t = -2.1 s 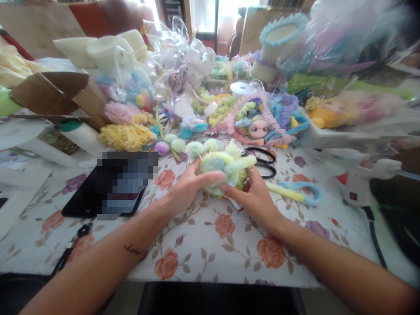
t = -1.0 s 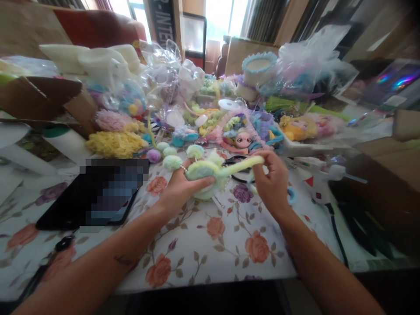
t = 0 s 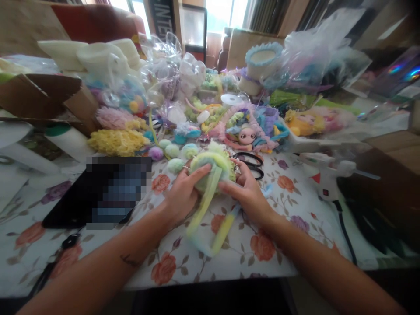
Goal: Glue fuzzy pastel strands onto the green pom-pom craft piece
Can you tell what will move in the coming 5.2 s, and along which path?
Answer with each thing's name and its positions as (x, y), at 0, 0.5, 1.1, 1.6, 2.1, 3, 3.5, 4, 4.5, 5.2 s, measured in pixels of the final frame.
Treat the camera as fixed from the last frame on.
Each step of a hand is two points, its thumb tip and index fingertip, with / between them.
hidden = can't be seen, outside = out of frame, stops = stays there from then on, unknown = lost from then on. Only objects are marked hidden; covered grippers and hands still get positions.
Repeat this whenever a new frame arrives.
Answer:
green pom-pom craft piece: (211, 169) (220, 172) (223, 169) (220, 169) (220, 171) (220, 163) (211, 169) (210, 176) (213, 178) (213, 178)
fuzzy yellow and blue strand: (211, 247) (213, 245) (220, 234) (213, 234) (211, 225) (208, 229) (206, 232) (208, 233) stops
left hand: (215, 165)/(211, 164) (212, 161)/(212, 167) (230, 183)/(215, 176) (213, 178)/(208, 170) (221, 173)/(209, 172) (215, 163)/(201, 157) (216, 168)/(197, 147) (219, 175)/(210, 158) (222, 178)/(215, 160) (222, 177)/(213, 162)
right hand: (217, 180)/(225, 161) (227, 173)/(231, 161) (226, 179)/(237, 158) (223, 177)/(229, 163) (220, 181)/(226, 170) (217, 177)/(232, 163) (209, 182)/(223, 170) (214, 179)/(219, 172) (221, 175)/(222, 171) (221, 174)/(224, 174)

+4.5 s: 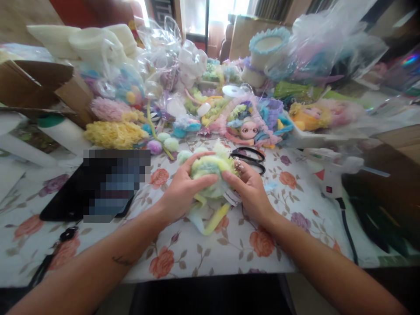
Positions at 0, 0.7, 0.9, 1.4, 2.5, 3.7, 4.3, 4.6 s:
green pom-pom craft piece: (212, 173) (212, 173) (212, 172) (214, 170) (214, 170) (185, 145) (189, 147) (190, 147)
fuzzy yellow and blue strand: (207, 230) (207, 231) (206, 231) (207, 231) (207, 230) (208, 212) stops
black-handled scissors: (247, 158) (247, 158) (247, 158) (247, 158) (247, 158) (255, 177) (238, 196) (238, 196)
left hand: (222, 173)/(215, 154) (222, 172)/(213, 156) (222, 172)/(213, 151) (221, 171)/(212, 152) (219, 171)/(207, 154) (193, 147)/(174, 134) (196, 148)/(178, 138) (198, 148)/(179, 139)
right hand: (221, 170)/(222, 166) (221, 169)/(224, 169) (221, 169)/(224, 167) (223, 169)/(229, 167) (217, 172)/(226, 170) (257, 177)/(246, 197) (236, 189)/(237, 218) (238, 189)/(236, 218)

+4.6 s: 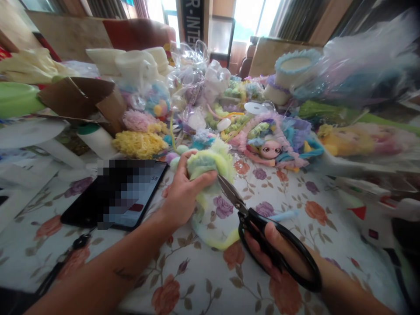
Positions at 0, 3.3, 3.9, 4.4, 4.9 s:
left hand: (219, 169)/(199, 155) (224, 169)/(205, 158) (225, 170)/(206, 157) (225, 171)/(206, 157) (227, 174)/(208, 156)
right hand: (262, 223)/(255, 255) (246, 236)/(240, 263) unknown

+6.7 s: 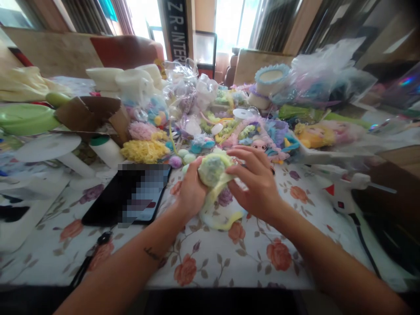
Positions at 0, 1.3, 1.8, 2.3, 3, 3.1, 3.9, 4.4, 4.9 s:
fuzzy yellow and blue strand: (222, 224) (228, 217) stops
white hot glue gun: (343, 185) (343, 185) (324, 177) (257, 184) stops
right hand: (233, 173)/(224, 178) (339, 190)/(354, 190) (299, 188)/(298, 195) (244, 204)/(238, 208) (242, 196)/(240, 210) (242, 196)/(240, 210) (242, 197)/(242, 213) stops

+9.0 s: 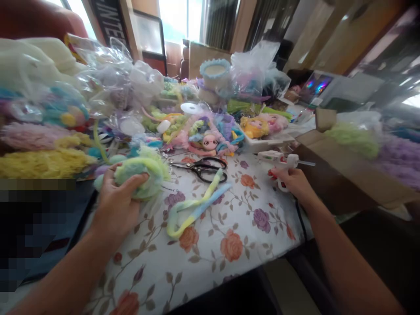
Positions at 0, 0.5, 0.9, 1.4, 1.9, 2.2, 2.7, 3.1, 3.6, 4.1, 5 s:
green pom-pom craft piece: (141, 174) (146, 176) (159, 179) (167, 182) (167, 184) stops
white hot glue gun: (281, 164) (272, 167) stops
left hand: (154, 173)/(125, 166) (154, 178)/(133, 165) (163, 181)/(145, 166) (172, 186)/(155, 169) (174, 187)/(157, 170) (174, 186)/(156, 170) (171, 183)/(158, 171) (173, 186)/(158, 171) (170, 187)/(158, 175) (173, 187)/(160, 170) (174, 187)/(166, 173)
right hand: (269, 169)/(271, 178) (284, 173)/(291, 185) (185, 178)/(190, 160) (171, 189)/(186, 161) (177, 185)/(185, 166) (178, 185)/(186, 168) (177, 185)/(185, 169) (175, 187)/(184, 170) (172, 190)/(182, 172) (173, 189)/(185, 170) (176, 188)/(186, 170)

